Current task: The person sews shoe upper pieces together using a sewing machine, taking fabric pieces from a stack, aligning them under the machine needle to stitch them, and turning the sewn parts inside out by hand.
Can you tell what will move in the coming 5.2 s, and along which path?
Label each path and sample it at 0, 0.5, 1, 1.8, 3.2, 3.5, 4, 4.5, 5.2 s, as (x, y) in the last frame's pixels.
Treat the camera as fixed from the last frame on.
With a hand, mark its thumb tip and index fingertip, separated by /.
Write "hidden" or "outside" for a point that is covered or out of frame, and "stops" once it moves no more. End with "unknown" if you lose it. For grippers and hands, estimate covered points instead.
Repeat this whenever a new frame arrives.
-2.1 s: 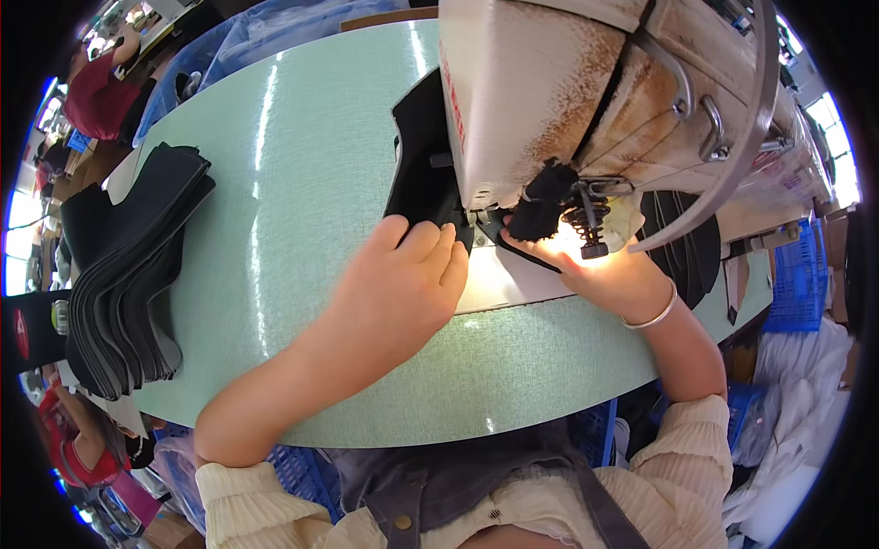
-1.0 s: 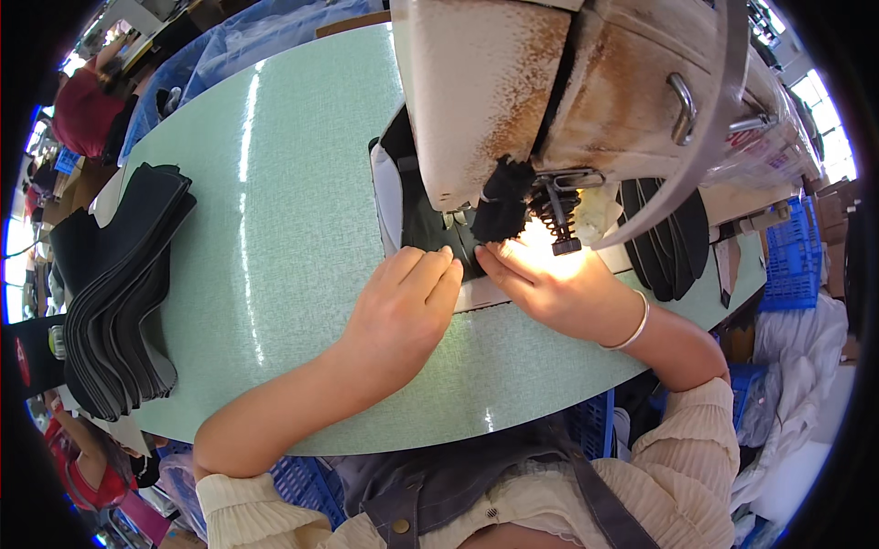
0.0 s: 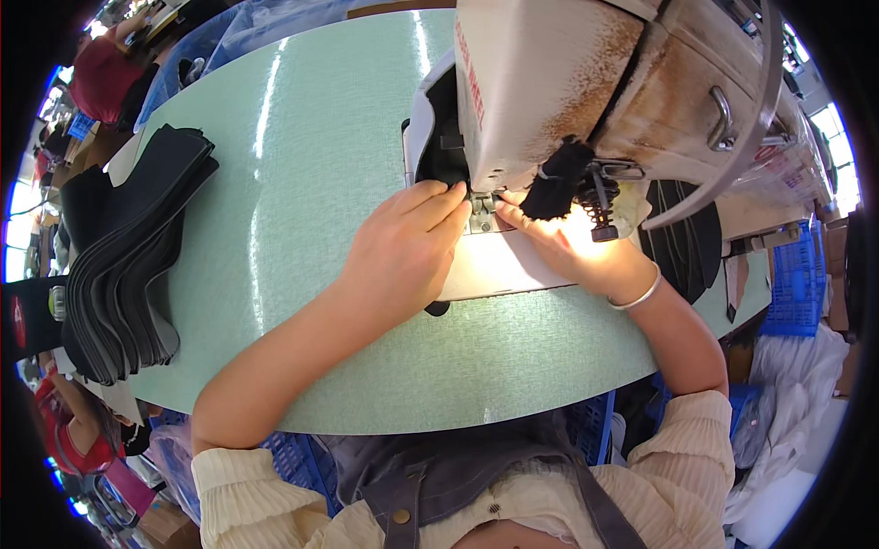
grey and black sewn bootie: (442, 137) (441, 125) (440, 117) stops
black fabric shoe upper panel: (137, 199) (137, 199) (114, 220) (233, 281) (408, 380) (405, 375) (406, 359) (404, 360) (401, 343)
black oval fabric sole piece: (689, 240) (689, 240) (689, 240) (673, 245) (659, 249) (662, 247) (652, 240) (651, 243) (611, 290)
left hand: (442, 242)/(459, 209) (445, 245)/(459, 207) (112, 237)/(97, 247) (307, 347)/(282, 346) (484, 341)/(481, 239) (482, 335)/(479, 232) (492, 321)/(478, 237) (483, 315)/(481, 221) (462, 352)/(469, 232)
right hand: (530, 226)/(497, 203) (534, 232)/(509, 205) (673, 165)/(674, 149) (667, 209)/(648, 183) (533, 273)/(514, 241) (537, 268)/(501, 227) (541, 253)/(494, 212) (538, 251)/(501, 217) (539, 250)/(521, 232)

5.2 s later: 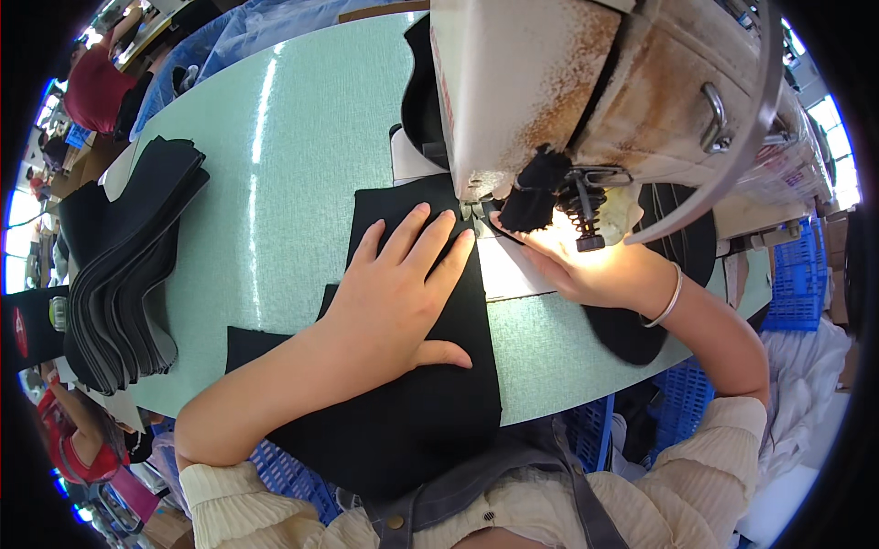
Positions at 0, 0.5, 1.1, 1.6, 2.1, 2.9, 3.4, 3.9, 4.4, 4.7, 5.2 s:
grey and black sewn bootie: (422, 93) (422, 93) (422, 93) (422, 93) (405, 26) (401, 27) (323, 17) (228, 410) (219, 502) (246, 509) (253, 541)
black fabric shoe upper panel: (394, 350) (390, 327) (377, 290) (372, 281) stops
black oval fabric sole piece: (604, 295) (541, 334) (518, 314) (521, 281) stops
left hand: (456, 358)/(460, 238) (461, 367)/(460, 248) (451, 327)/(473, 241) (400, 160)/(411, 147) (464, 96)/(442, 89) (462, 85)/(457, 88) outside (254, 418)/(268, 351) (257, 472)/(236, 364) (257, 516)/(228, 427) (257, 510)/(264, 400)
right hand: (531, 254)/(513, 236) (518, 268)/(496, 235) (510, 265)/(493, 220) (579, 202)/(585, 182) (610, 120)/(594, 128) (525, 109)/(531, 114) (573, 221)/(577, 178) (516, 306)/(475, 304) (290, 304)/(164, 326) (313, 291)/(286, 297) (411, 428)/(323, 471)

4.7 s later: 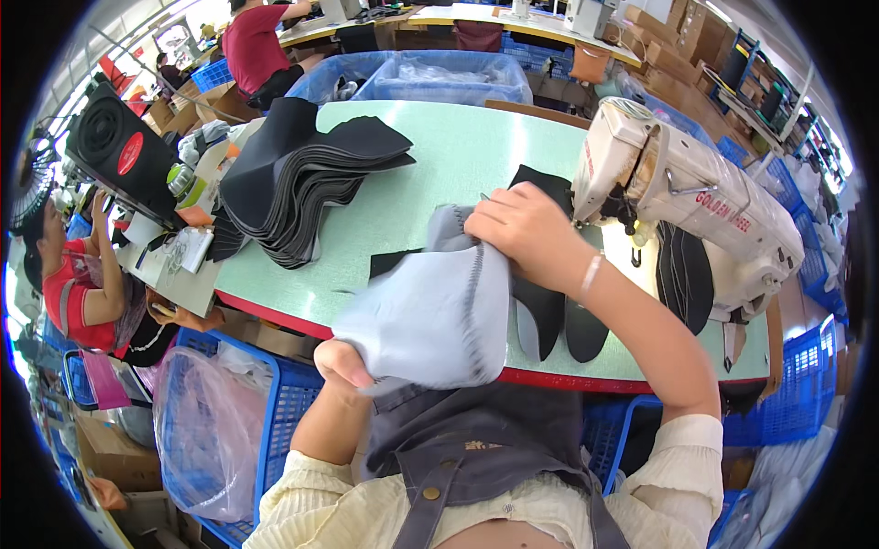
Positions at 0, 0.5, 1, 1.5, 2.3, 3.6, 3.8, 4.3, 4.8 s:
grey and black sewn bootie: (429, 305) (450, 302) (426, 336) (412, 354) (474, 402) hidden hidden hidden hidden
black fabric shoe upper panel: (533, 295) (533, 295) (533, 295) (533, 295) (533, 295) (499, 257) (498, 256) (497, 245) (510, 229)
left hand: (347, 382)/(402, 283) (375, 358)/(445, 274) (446, 395)/(479, 302) (485, 288)/(473, 240) (530, 408)/(549, 392) (541, 320)/(551, 257) (528, 332)/(551, 260) (530, 319)/(557, 269) (536, 305)/(556, 270)
right hand: (489, 237)/(476, 232) (545, 292)/(528, 260) (509, 392)/(493, 379) (453, 452)/(447, 445) (524, 411)/(548, 387) (581, 295)/(587, 268) (569, 285)/(575, 255) stops

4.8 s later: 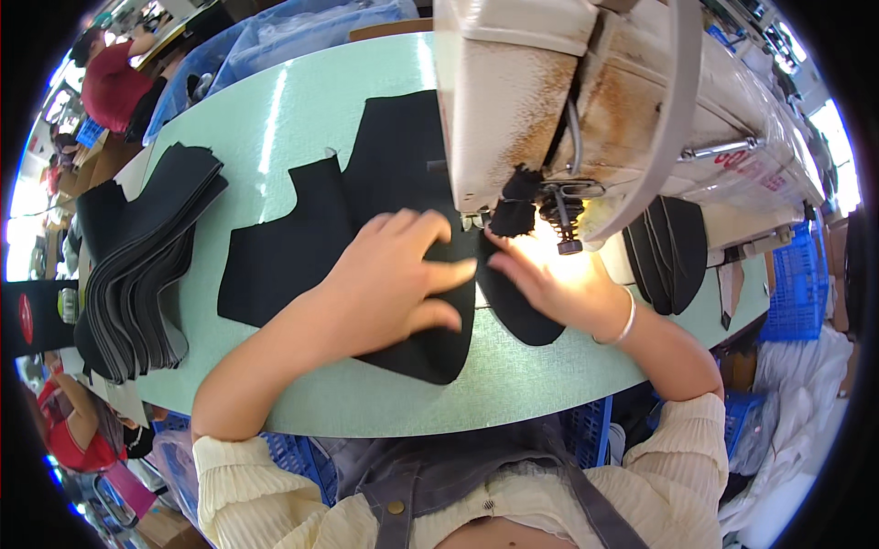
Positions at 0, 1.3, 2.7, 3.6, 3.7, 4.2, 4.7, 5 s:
black fabric shoe upper panel: (374, 236) (359, 207) (360, 174) (364, 185) (365, 187) (369, 192) (374, 209) (374, 208)
black oval fabric sole piece: (516, 281) (513, 252) (504, 228) (497, 229) (498, 230) (495, 230) stops
left hand: (447, 328)/(465, 266) (430, 329)/(448, 327) (452, 263)/(470, 239) (436, 279)/(441, 272) (442, 275)/(447, 265) (426, 271)/(435, 260) (443, 292)/(450, 272) (454, 280)/(466, 254)
right hand: (501, 267)/(491, 231) (523, 259)/(497, 235) (532, 252)/(496, 236) (535, 250)/(511, 215) (530, 255)/(506, 221) (534, 252)/(528, 236) (520, 272)/(490, 247) (506, 267)/(482, 245)

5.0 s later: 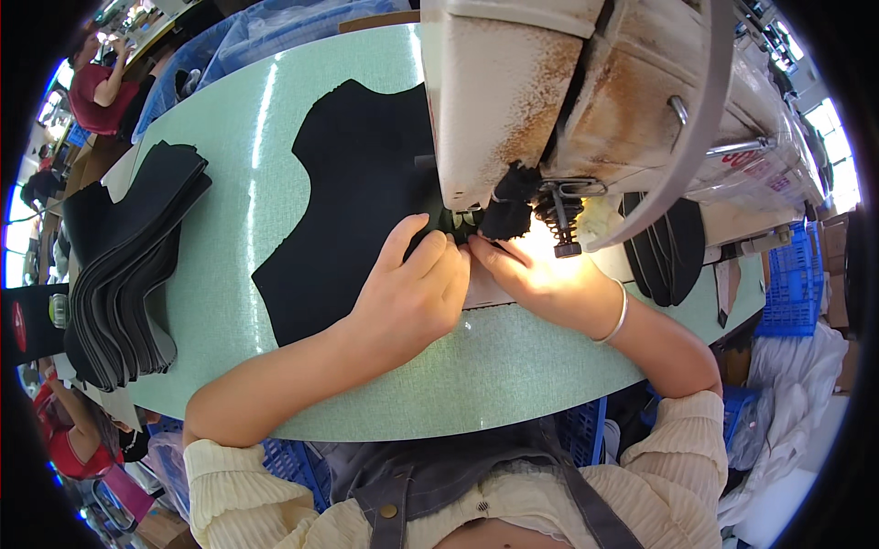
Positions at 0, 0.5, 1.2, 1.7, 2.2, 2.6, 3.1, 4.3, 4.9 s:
black fabric shoe upper panel: (360, 206) (347, 200) (360, 217) (377, 222) (371, 214) (377, 195) (392, 194) (396, 219) (401, 202)
black oval fabric sole piece: (483, 229) (490, 227) (492, 238) (490, 234) (488, 227) (501, 222) (514, 228) (501, 253) (489, 243)
left hand: (445, 279)/(457, 252) (387, 293)/(392, 289) (415, 293)/(437, 258) (432, 303)/(453, 265) (423, 298)/(454, 254) (316, 310)/(353, 253) (410, 303)/(438, 289) (403, 322)/(431, 287) (416, 305)/(446, 273)
right hand: (499, 265)/(474, 242) (534, 239)/(528, 225) (519, 240)/(501, 234) (517, 271)/(493, 257) (511, 264)/(485, 236) (563, 213)/(551, 197) (569, 226)/(545, 227) (522, 275)/(492, 246) (488, 274)/(473, 236)

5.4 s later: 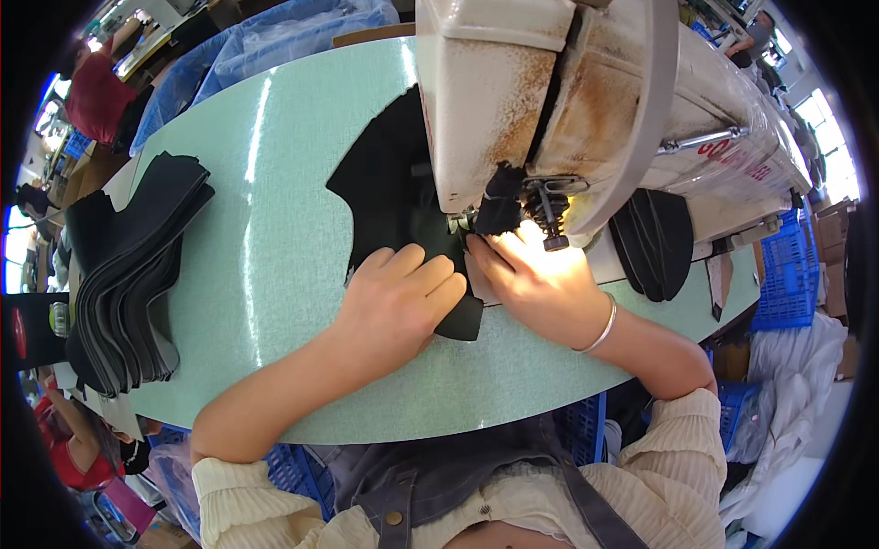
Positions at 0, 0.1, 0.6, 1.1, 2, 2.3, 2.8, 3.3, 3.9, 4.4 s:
black fabric shoe upper panel: (398, 206) (398, 203) (410, 219) (406, 208) (393, 169) (394, 166) (400, 166) (404, 176) (401, 158) (399, 143)
black oval fabric sole piece: (483, 239) (484, 235) (501, 244) (502, 248) (482, 229) (485, 227) (484, 228) (490, 245) (482, 226) (473, 232)
left hand: (417, 316)/(452, 285) (416, 317)/(451, 286) (417, 333)/(454, 306) (432, 316)/(449, 292) (436, 269)/(445, 261) (439, 273)/(446, 258) (432, 264)/(444, 255) (430, 262)/(442, 254) (423, 247)/(443, 233) (392, 228)/(411, 210)
right hand: (501, 277)/(483, 244) (509, 278)/(493, 245) (507, 293)/(503, 272) (499, 292)/(493, 265) (496, 279)/(476, 241) (530, 249)/(516, 224) (516, 258)/(487, 243) (529, 279)/(507, 266) (501, 277)/(477, 253) (501, 270)/(480, 243)

